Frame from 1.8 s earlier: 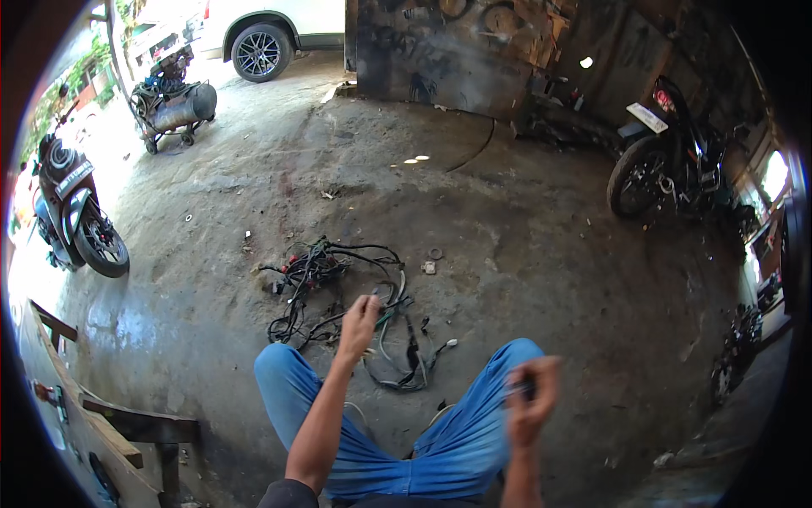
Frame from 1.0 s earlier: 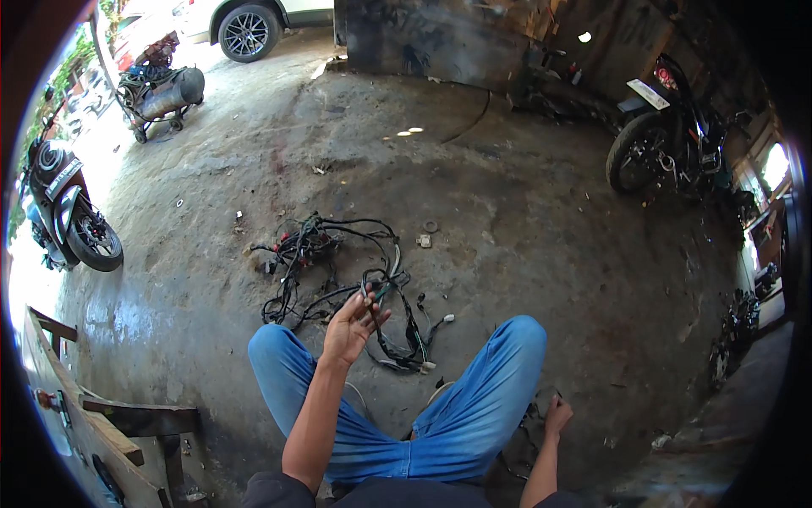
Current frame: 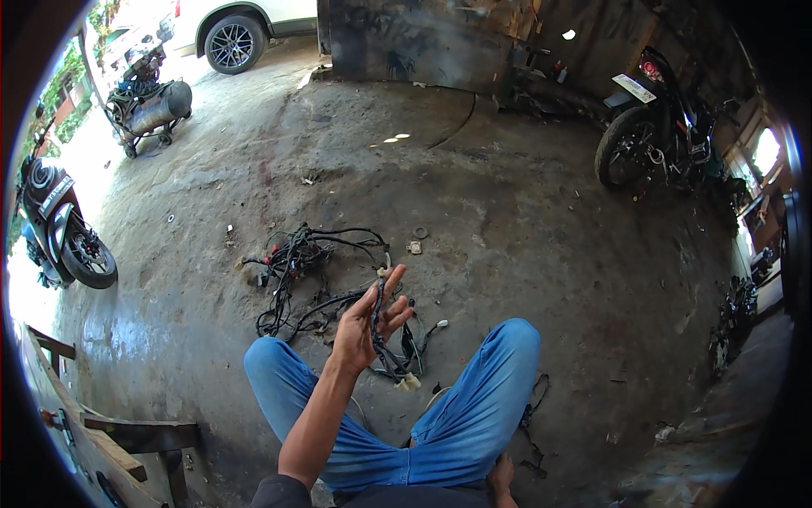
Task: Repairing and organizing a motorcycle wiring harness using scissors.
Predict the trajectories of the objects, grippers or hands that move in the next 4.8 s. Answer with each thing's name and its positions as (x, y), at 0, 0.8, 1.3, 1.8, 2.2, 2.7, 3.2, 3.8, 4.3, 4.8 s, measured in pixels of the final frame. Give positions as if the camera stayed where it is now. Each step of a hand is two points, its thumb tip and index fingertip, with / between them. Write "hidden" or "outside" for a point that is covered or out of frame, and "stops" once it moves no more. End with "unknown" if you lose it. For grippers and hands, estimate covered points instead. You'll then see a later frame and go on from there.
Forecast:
orange-handled scissors: hidden hidden hidden hidden hidden hidden (562, 359) (461, 380) (425, 391) (422, 392)
left hand: (370, 289)/(388, 270) (357, 300)/(374, 295) (362, 307)/(376, 301) (358, 314)/(361, 313) (361, 309)/(371, 319) (380, 319)/(395, 324) (386, 319)/(394, 319) (388, 328)/(390, 321) (413, 342)/(410, 313) (414, 347)/(413, 318)
right hand: (490, 462)/(499, 459) (504, 434)/(520, 425) (498, 456)/(519, 455) (494, 413)/(512, 407) (499, 387)/(514, 378) (516, 368)/(526, 356) (565, 338)/(562, 337) (492, 363)/(439, 379) (425, 386)/(406, 396) (422, 388)/(401, 398)

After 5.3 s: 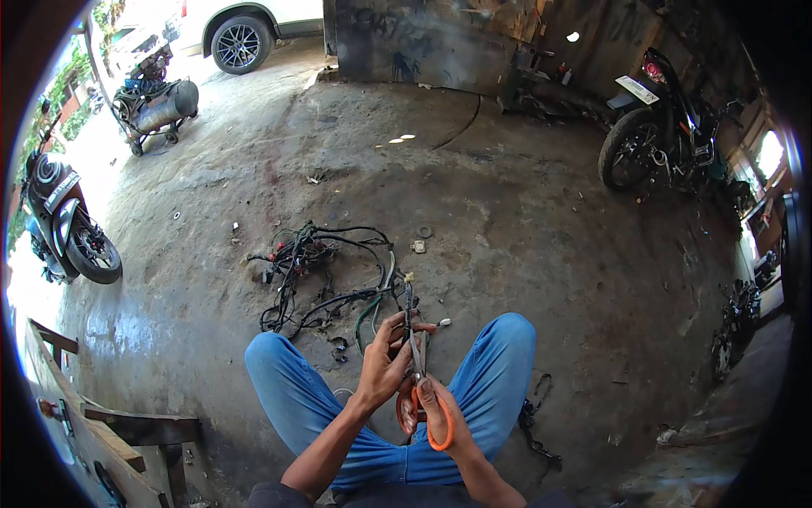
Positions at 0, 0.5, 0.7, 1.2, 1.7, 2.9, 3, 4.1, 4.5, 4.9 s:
orange-handled scissors: (421, 386) (423, 383) (424, 380) (471, 341) (467, 340) (434, 349) (434, 349) (439, 362) (442, 366) (439, 369)
left hand: (414, 340)/(413, 313) (413, 341)/(417, 312) (404, 336)/(408, 315) (402, 343)/(409, 323) (392, 344)/(408, 328) (400, 336)/(404, 327) (415, 347)/(412, 336) (410, 356)/(415, 341) (416, 357)/(422, 354) (409, 359)/(418, 348)
right hand: (424, 381)/(403, 390) (432, 373)/(406, 383) (440, 366)/(406, 381) (480, 330)/(448, 342) (453, 332)/(450, 332) (414, 369)/(439, 332) (422, 360)/(440, 328) (420, 371)/(430, 361) (424, 370)/(452, 362) (425, 370)/(448, 365)

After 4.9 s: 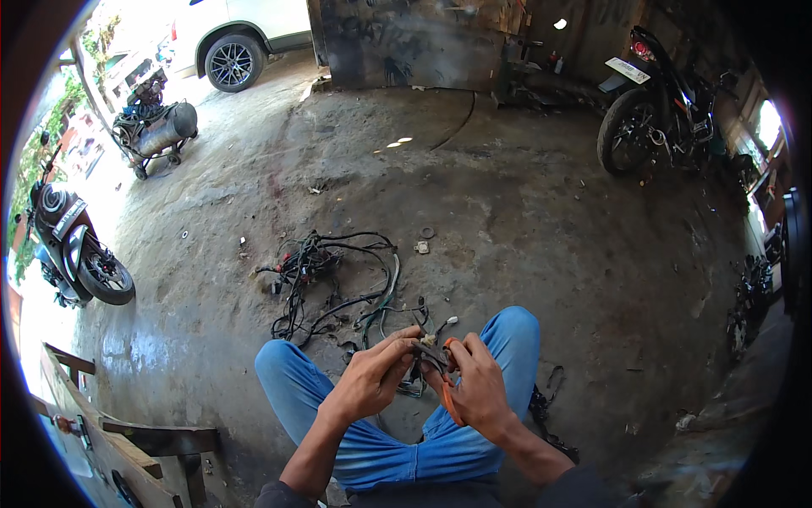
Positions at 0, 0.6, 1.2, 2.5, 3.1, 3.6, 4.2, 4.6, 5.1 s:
black motorcycle wiring harness: (359, 301) (357, 299) (358, 299) (360, 298) (359, 301) (353, 303) (353, 296) (352, 292) (358, 285)
orange-handled scissors: (440, 366) (438, 361) (442, 349) (422, 316) (443, 320) (436, 340) (426, 339) (426, 327) (445, 315)
left hand: (409, 357)/(417, 346) (404, 345)/(409, 330) (380, 323)/(394, 341) (368, 290)/(357, 281) (380, 291)/(401, 283) (365, 289)/(356, 292) (377, 286)/(357, 301) (370, 282)/(354, 298) (380, 295)/(391, 287)
right hand: (426, 367)/(450, 362) (420, 361)/(439, 378) (421, 343)/(425, 348) (402, 304)/(412, 302) (417, 317)/(428, 324) (410, 336)/(424, 343) (400, 340)/(420, 333) (407, 330)/(415, 323) (422, 308)/(434, 314)

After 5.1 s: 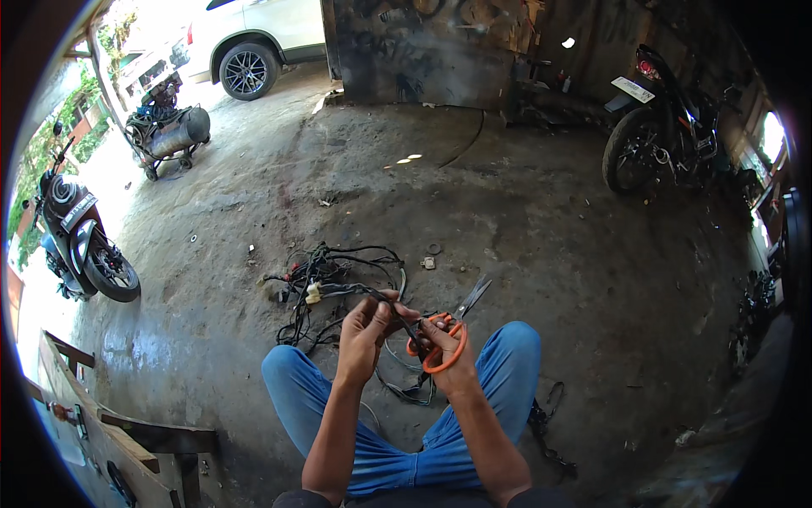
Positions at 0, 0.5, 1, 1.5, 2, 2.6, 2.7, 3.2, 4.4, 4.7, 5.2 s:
black motorcycle wiring harness: (367, 296) (360, 298) (361, 303) (356, 313) (355, 320) (356, 317) (356, 318) (359, 313) (353, 316) stops
orange-handled scissors: (449, 328) (551, 337) (537, 416) stops
left hand: (388, 307)/(398, 299) (387, 310)/(387, 303) (390, 310)/(394, 307) (392, 322)/(396, 319) (394, 338)/(394, 337) (382, 324)/(390, 327) (382, 322)/(390, 325) (393, 347)/(395, 347) (409, 344)/(409, 340) (406, 343)/(409, 341) (394, 330)/(408, 340)
right hand: (427, 321)/(438, 327) (538, 322)/(540, 324) (549, 387)/(558, 384) (409, 346)/(411, 329) (407, 321)/(405, 327) (408, 353)/(405, 329) (403, 349)/(400, 332) (409, 327)/(413, 326) (422, 324)/(422, 323) (425, 325)/(431, 314) (413, 353)/(408, 342)

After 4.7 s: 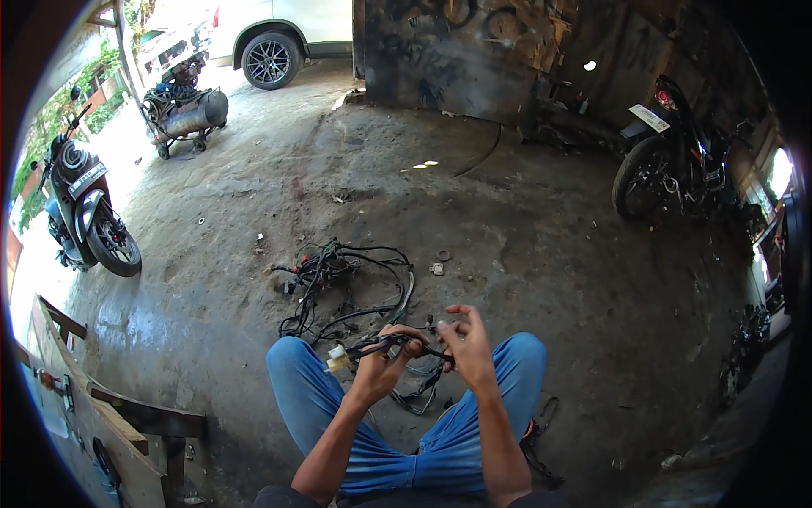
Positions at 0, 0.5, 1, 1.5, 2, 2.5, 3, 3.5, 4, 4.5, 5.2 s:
left hand: (419, 343)/(421, 342) (410, 329)/(421, 340) (422, 352)/(421, 345) (420, 359)/(421, 350) (421, 332)/(425, 336) (438, 338)/(441, 344) (441, 370)/(438, 364) (402, 332)/(404, 342) (387, 372)/(391, 382) (418, 381)/(419, 384) (388, 369)/(395, 377)
right hand: (438, 327)/(443, 317) (424, 354)/(422, 342) (444, 339)/(449, 335) (435, 334)/(440, 323) (426, 356)/(424, 350) (456, 352)/(457, 346) (440, 329)/(431, 351) (433, 349)/(431, 333) (396, 396)/(397, 386) (437, 355)/(434, 366) (424, 370)/(420, 352)

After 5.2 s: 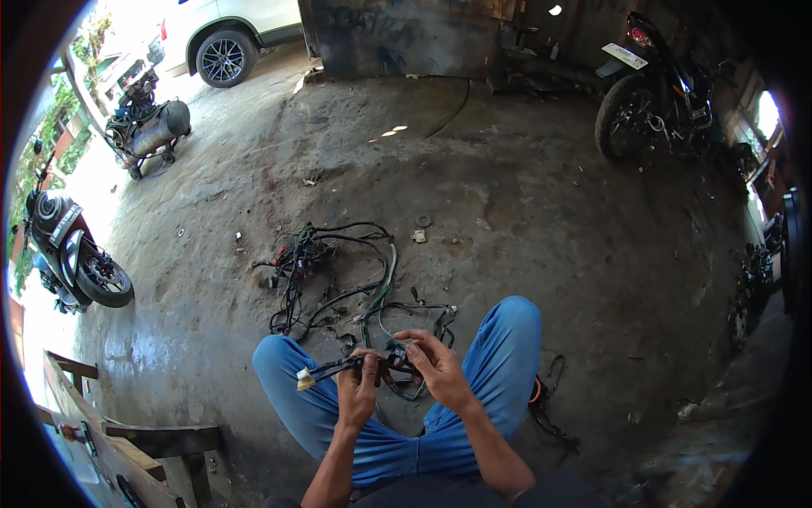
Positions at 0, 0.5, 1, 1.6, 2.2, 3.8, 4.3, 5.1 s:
black motorcycle wiring harness: (355, 293) (357, 293) (348, 295) (341, 299) (346, 300) (339, 303) (343, 297) (348, 297)
left hand: (372, 354)/(383, 361) (386, 342)/(388, 352) (378, 314)/(376, 329) (378, 305)/(381, 311) (365, 322)/(376, 318) (432, 325)/(437, 306) (364, 306)/(374, 301) (385, 316)/(383, 308)
right hand: (409, 350)/(403, 332) (407, 348)/(402, 326) (419, 349)/(415, 334) (399, 356)/(391, 345) (417, 295)/(409, 301) (445, 310)/(433, 301) (404, 309)/(396, 308) (400, 334)/(400, 318)

